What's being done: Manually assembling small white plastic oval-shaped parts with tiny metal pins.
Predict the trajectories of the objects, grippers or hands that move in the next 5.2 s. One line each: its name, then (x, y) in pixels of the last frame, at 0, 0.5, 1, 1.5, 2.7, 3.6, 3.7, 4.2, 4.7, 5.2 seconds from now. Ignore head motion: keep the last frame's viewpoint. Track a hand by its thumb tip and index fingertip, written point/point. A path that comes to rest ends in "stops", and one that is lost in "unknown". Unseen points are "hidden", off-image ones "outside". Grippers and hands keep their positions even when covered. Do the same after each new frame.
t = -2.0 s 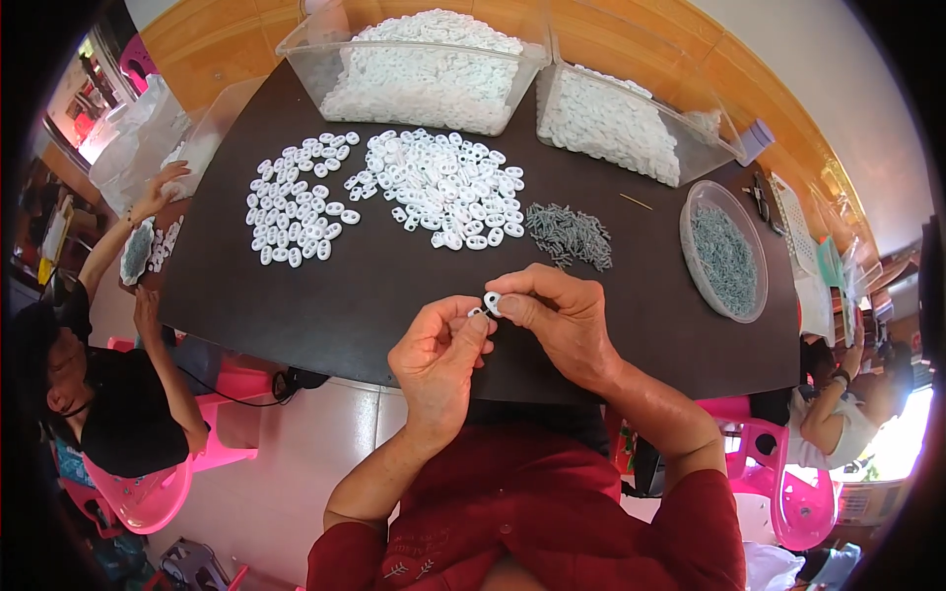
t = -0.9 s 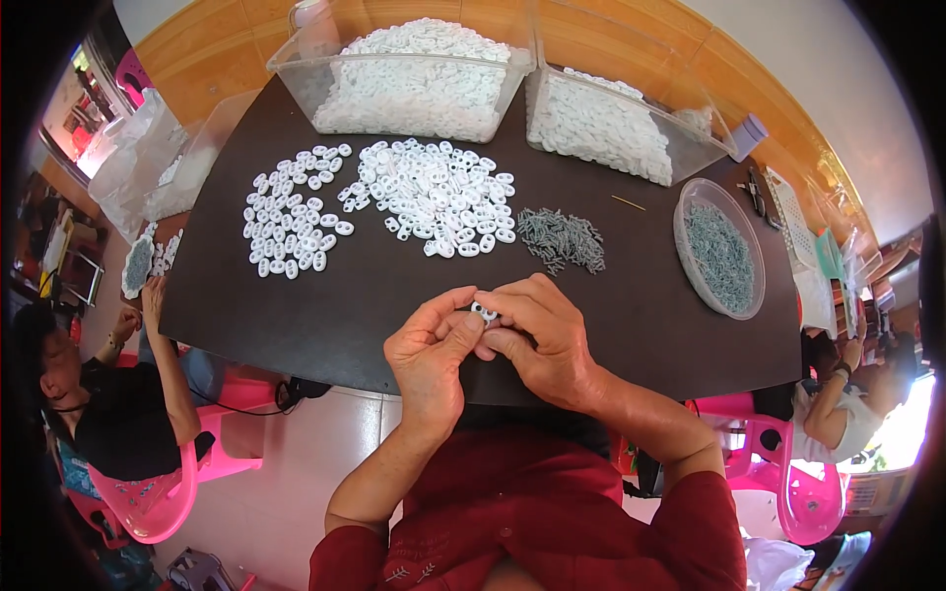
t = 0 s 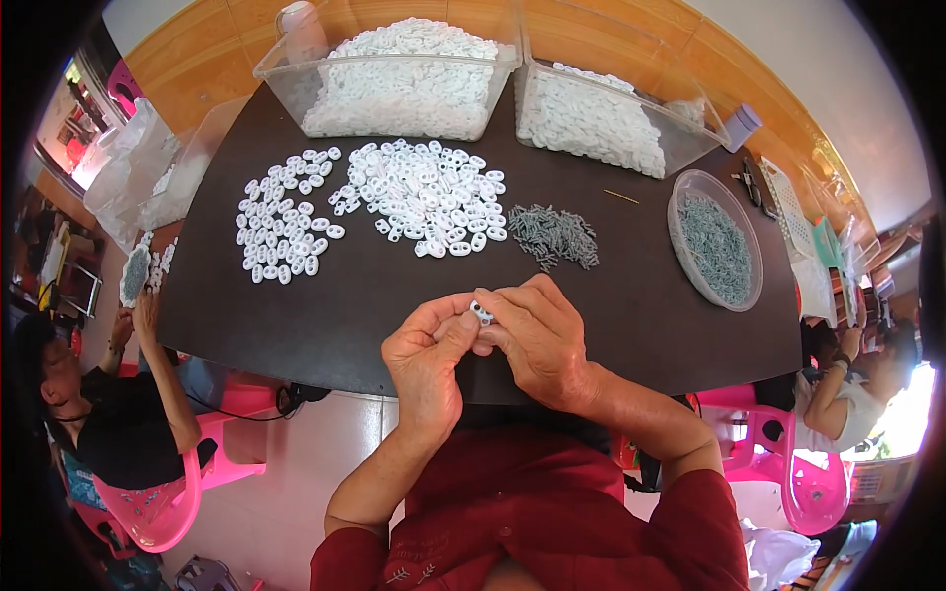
white oval plastic shell: (480, 312) (486, 314) (488, 319) (483, 323) (480, 331) (490, 340) stops
small white plastic insert: hidden (488, 326) (490, 334) (489, 338) (485, 345) (495, 350) (495, 350) hidden hidden hidden
left hand: (468, 313)/(473, 300) (479, 321)/(478, 298) (486, 335)/(481, 301) (482, 339)/(477, 305) (473, 341)/(473, 314) (485, 351)/(484, 320) (483, 349)/(483, 320) (492, 358)/(481, 318) (488, 358)/(481, 320) (483, 359)/(477, 322)
right hand: (491, 324)/(484, 291) (494, 336)/(494, 300) (503, 328)/(495, 308) (499, 331)/(492, 311) (485, 348)/(489, 317) (491, 357)/(499, 321) (491, 358)/(499, 321) (503, 342)/(495, 326) stops

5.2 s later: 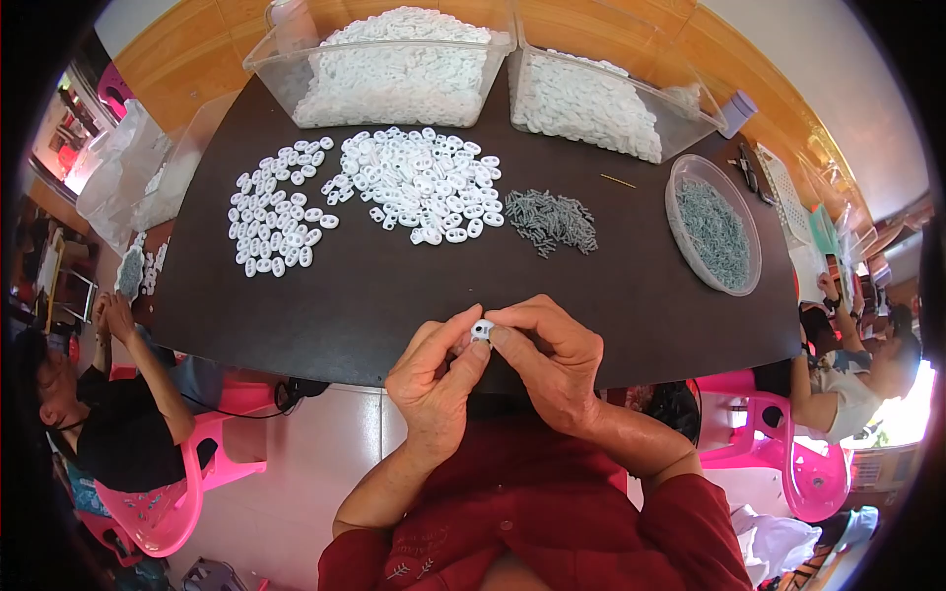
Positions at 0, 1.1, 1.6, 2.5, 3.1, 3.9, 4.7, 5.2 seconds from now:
left hand: (481, 348)/(475, 309) (481, 344)/(477, 308) (478, 340)/(476, 308) (476, 345)/(480, 318) (471, 351)/(474, 328) (481, 330)/(480, 293) (317, 207)/(322, 184) (365, 200)/(366, 192)
right hand: (501, 332)/(493, 319) (493, 347)/(492, 315) (491, 345)/(491, 315) (491, 346)/(497, 318) (488, 348)/(491, 327) (509, 325)/(510, 304) (665, 103)/(666, 91) (635, 181)/(637, 166)

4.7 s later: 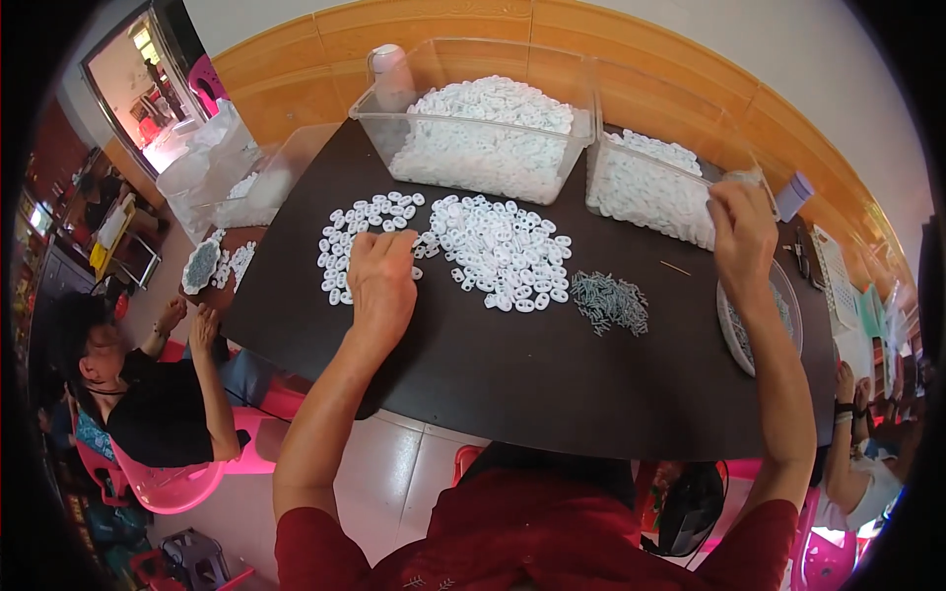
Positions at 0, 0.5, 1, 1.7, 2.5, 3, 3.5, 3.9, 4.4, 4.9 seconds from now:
left hand: (406, 256)/(414, 237) (449, 256)/(451, 250) (447, 291)/(453, 280) (497, 341)/(511, 317) (523, 324)/(522, 321) (522, 353)/(534, 341) (529, 349)/(535, 342) (558, 371)/(560, 353) (567, 377)/(563, 373) (561, 380)/(560, 380)
right hand: (722, 199)/(723, 188) (685, 275)/(687, 263) (675, 303)/(675, 292) (624, 350)/(621, 341) (576, 355)/(576, 344) (579, 350)/(579, 339) (637, 350)/(637, 339) (607, 341)/(603, 334) (609, 349)/(606, 341) (608, 350)/(608, 342)

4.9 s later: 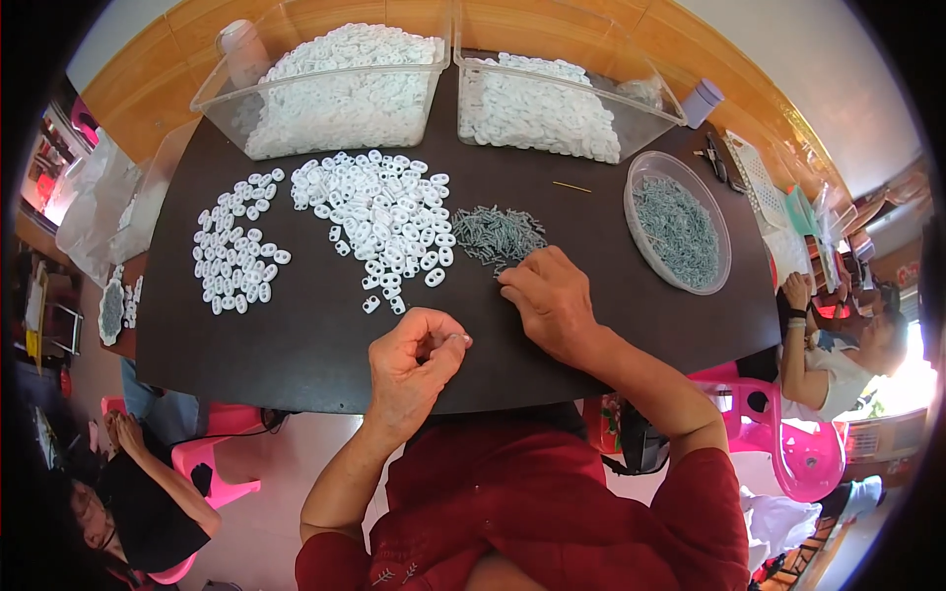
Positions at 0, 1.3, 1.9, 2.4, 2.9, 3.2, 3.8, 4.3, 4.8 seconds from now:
small white plastic insert: (466, 338) (480, 325) (480, 313) (472, 315) (470, 318) (472, 321) stops
left hand: (461, 336)/(460, 337) (477, 322)/(475, 313) (473, 307)/(476, 308) (474, 319)/(474, 306) (475, 324)/(473, 310) (476, 324)/(474, 315) (476, 326)/(476, 317) (471, 329)/(470, 315) (470, 334)/(465, 309)
right hand: (511, 289)/(508, 281) (498, 308)/(496, 294) (497, 315)/(489, 301) (493, 319)/(489, 303) (491, 322)/(488, 307) (490, 326)/(487, 310) (491, 328)/(487, 314) stops

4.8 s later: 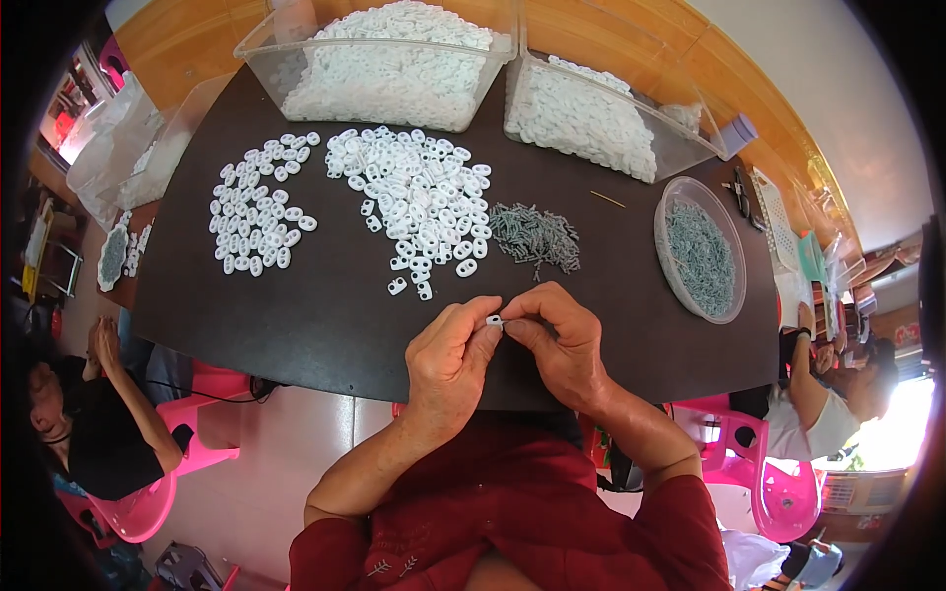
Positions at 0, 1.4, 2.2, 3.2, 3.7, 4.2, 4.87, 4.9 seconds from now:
white oval plastic shell: hidden hidden hidden (461, 322) (481, 313) (479, 309) stops
small white plastic insert: (494, 321) (486, 322) (480, 330) (423, 318) (445, 322) (454, 328) stops
tiny grey metal spring pin: hidden hidden hidden (435, 310) (458, 317) (466, 322) stops
left hand: (495, 330)/(495, 303) (488, 332)/(485, 293) (482, 336)/(474, 297) (427, 324)/(428, 300) (447, 327)/(451, 307) (458, 331)/(460, 314) stops
right hand: (513, 323)/(510, 314) (504, 328)/(501, 321) (502, 330)/(502, 322) (472, 326)/(461, 317) (492, 313)/(475, 295) (490, 314)/(478, 298) (483, 317)/(473, 304) (483, 317)/(472, 304)

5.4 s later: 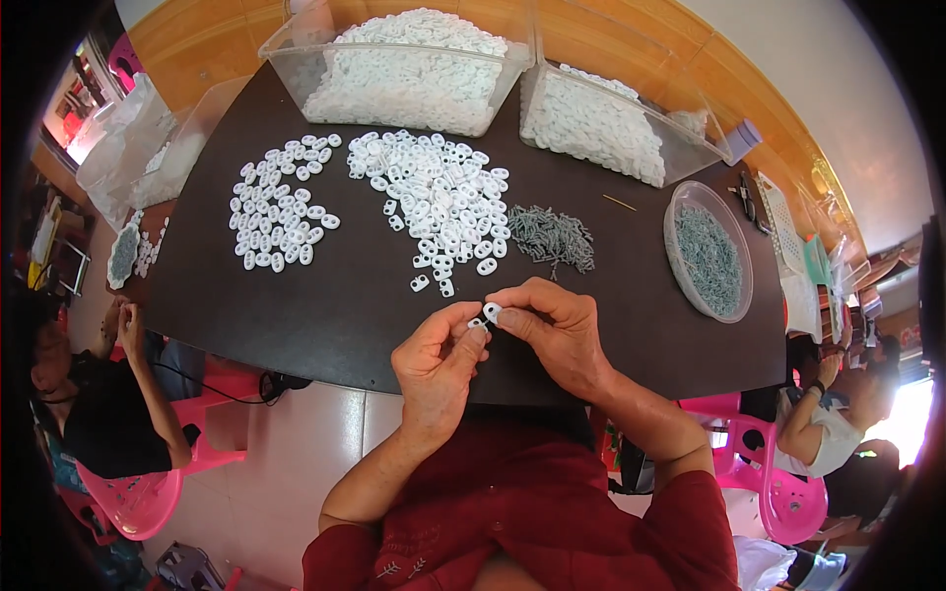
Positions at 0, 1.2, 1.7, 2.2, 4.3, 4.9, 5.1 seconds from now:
white oval plastic shell: (492, 312) (487, 318) (486, 318) (489, 325) (477, 347) (473, 344) (491, 338)
small white plastic insert: (476, 324) (480, 327) (485, 332) (490, 337) (479, 357) hidden hidden
left hand: (480, 329)/(479, 306) (480, 328)/(477, 293) (478, 319)/(474, 295) (475, 329)/(480, 309) (460, 357)/(463, 338) (457, 351)/(462, 337) (475, 349)/(483, 329)
right hand: (501, 315)/(492, 305) (498, 332)/(489, 303) (491, 338)/(490, 299) (495, 342)/(494, 310) (470, 354)/(482, 328) (471, 347)/(477, 328) (491, 339)/(499, 324)

